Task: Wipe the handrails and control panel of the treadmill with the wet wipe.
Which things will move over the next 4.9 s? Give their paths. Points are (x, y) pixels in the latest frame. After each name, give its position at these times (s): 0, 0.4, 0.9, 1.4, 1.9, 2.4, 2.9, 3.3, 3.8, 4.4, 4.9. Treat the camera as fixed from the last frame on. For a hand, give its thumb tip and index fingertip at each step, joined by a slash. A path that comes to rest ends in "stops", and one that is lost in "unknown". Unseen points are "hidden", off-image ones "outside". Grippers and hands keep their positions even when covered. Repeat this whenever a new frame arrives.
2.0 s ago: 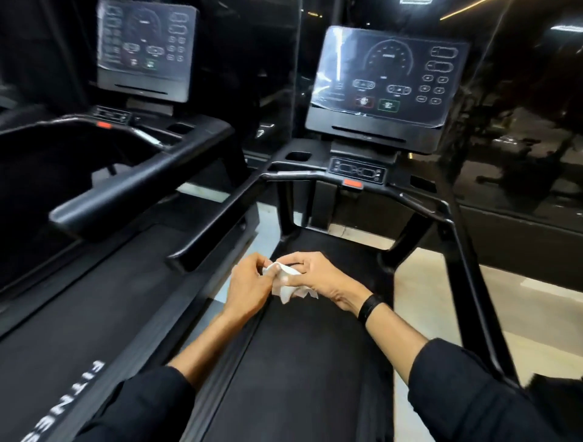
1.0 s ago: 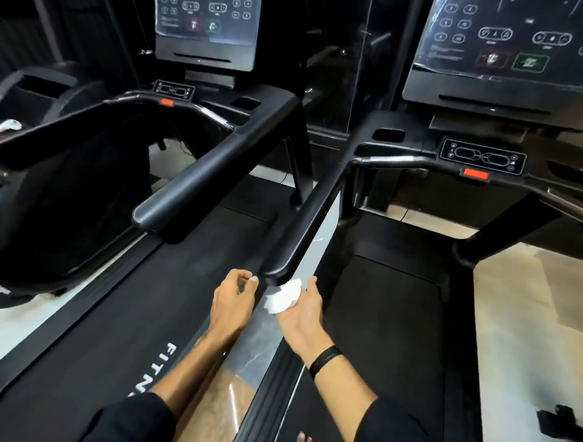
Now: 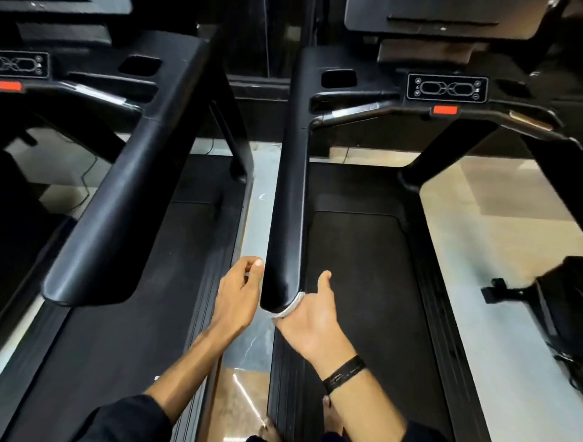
white wet wipe: (291, 307) (299, 255) (308, 202) (309, 185) (313, 202) hidden hidden hidden hidden hidden hidden
left hand: (258, 260)/(267, 263) (272, 245)/(275, 242) (289, 186)/(288, 179) (303, 153)/(296, 142) (309, 148)/(296, 139) (310, 147)/(302, 135) (310, 143)/(307, 122) (313, 136)/(305, 116) stops
right hand: (317, 260)/(282, 279) (315, 248)/(290, 255) (314, 199)/(301, 204) (319, 173)/(305, 186) (315, 199)/(308, 206) (314, 164)/(294, 177) (322, 122)/(306, 132) (317, 123)/(304, 129) (318, 125)/(306, 125) (314, 154)/(293, 163) (316, 145)/(299, 157)

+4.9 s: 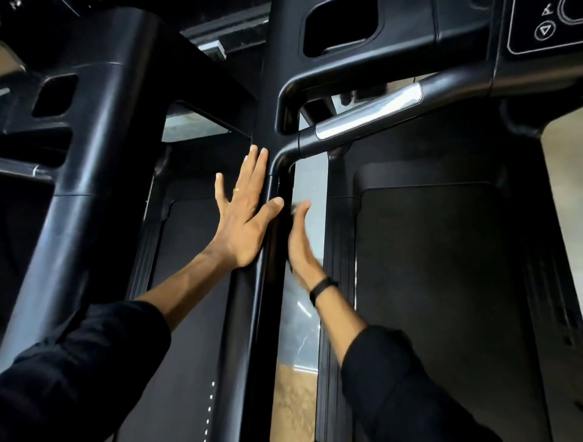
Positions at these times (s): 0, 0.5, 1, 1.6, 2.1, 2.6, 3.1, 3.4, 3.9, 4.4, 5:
white wet wipe: hidden hidden hidden hidden hidden (270, 385) outside outside hidden hidden hidden
left hand: (278, 197)/(264, 151) (278, 197)/(265, 151) (276, 197)/(263, 151) (233, 225)/(228, 197) (219, 342)/(231, 303) (203, 350)/(233, 325) outside outside unknown
right hand: (297, 196)/(289, 195) (294, 225)/(286, 221) (294, 218)/(286, 212) (278, 297)/(278, 283) (281, 327)/(270, 311) (287, 391)/(243, 381) outside outside unknown

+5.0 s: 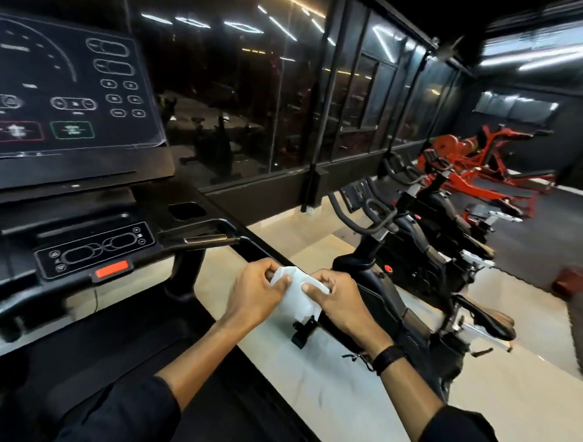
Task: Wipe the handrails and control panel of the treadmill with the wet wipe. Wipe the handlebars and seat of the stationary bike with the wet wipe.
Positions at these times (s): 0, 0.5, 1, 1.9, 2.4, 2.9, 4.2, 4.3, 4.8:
white wet wipe: (300, 293) (485, 392) hidden hidden hidden outside (513, 303) (494, 291) (404, 247)
left hand: (288, 274)/(284, 278) (479, 371)/(470, 372) outside unknown
right hand: (304, 285)/(308, 293) (508, 395)/(509, 403) unknown

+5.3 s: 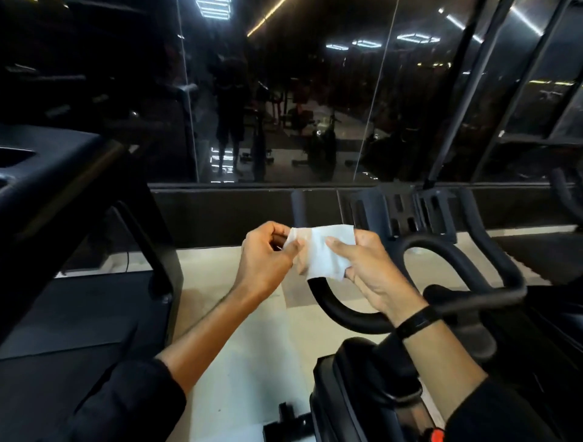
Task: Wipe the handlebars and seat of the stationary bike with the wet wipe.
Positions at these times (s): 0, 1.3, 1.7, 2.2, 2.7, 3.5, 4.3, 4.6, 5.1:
white wet wipe: (322, 252) (302, 201) (307, 228) (292, 246) (313, 299) (309, 246) (309, 264) (326, 299) (311, 275)
left hand: (296, 237)/(293, 235) (279, 194)/(284, 190) (278, 196)/(280, 191) (277, 196)/(281, 193) (313, 208)/(316, 210) (300, 200)/(301, 197) (302, 208)/(305, 206) (310, 215)/(313, 215) (317, 217)/(321, 216)
right hand: (329, 238)/(320, 236) (301, 195)/(305, 195) (315, 238)/(306, 230) (302, 264)/(290, 250) (310, 298)/(317, 307) (315, 254)/(307, 245) (322, 289)/(301, 267) (346, 318)/(325, 313) (317, 290)/(306, 282)

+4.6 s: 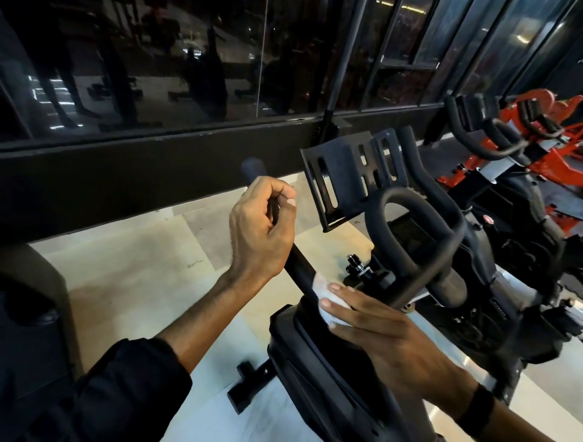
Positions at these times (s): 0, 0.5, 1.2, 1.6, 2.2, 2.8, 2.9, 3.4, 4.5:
white wet wipe: (329, 301) (303, 276) (352, 309) (417, 267) (405, 312) (429, 273) (435, 261) (454, 241) (373, 214)
left hand: (288, 197)/(291, 196) (298, 198)/(302, 195) (333, 231)/(336, 225) (330, 228)/(335, 223) (362, 248)/(368, 242) (364, 257)/(366, 250) (364, 259)/(367, 250) (362, 255)/(365, 252) (358, 256)/(360, 249)
right hand: (362, 320)/(334, 319) (321, 298)/(296, 285) (377, 321)/(354, 322) (435, 283)/(410, 275) (419, 322)/(416, 304) (429, 273)/(431, 267) (441, 263)/(442, 256) (457, 237)/(458, 236) (372, 220)/(364, 222)

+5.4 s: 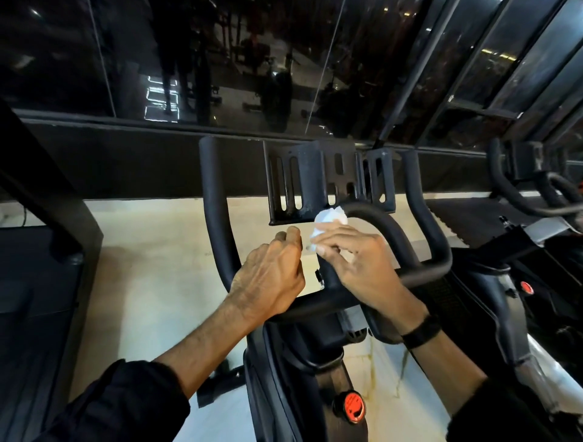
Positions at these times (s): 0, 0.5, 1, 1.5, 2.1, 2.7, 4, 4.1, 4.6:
white wet wipe: (328, 223) (370, 210) (352, 260) (333, 204) (375, 211) (418, 245) (418, 216) (459, 192) (385, 260)
left hand: (291, 254)/(297, 247) (288, 257)/(297, 250) (290, 257)/(298, 251) (306, 255)/(318, 218) (303, 251)/(329, 215) (307, 251)/(330, 216) (307, 252)/(324, 216) stops
right hand: (322, 248)/(316, 249) (364, 205)/(358, 206) (340, 257)/(336, 260) (354, 232)/(323, 210) (390, 225)/(371, 199) (425, 254)/(427, 238) (399, 212)/(394, 207) (434, 200)/(432, 187) (414, 266)/(387, 267)

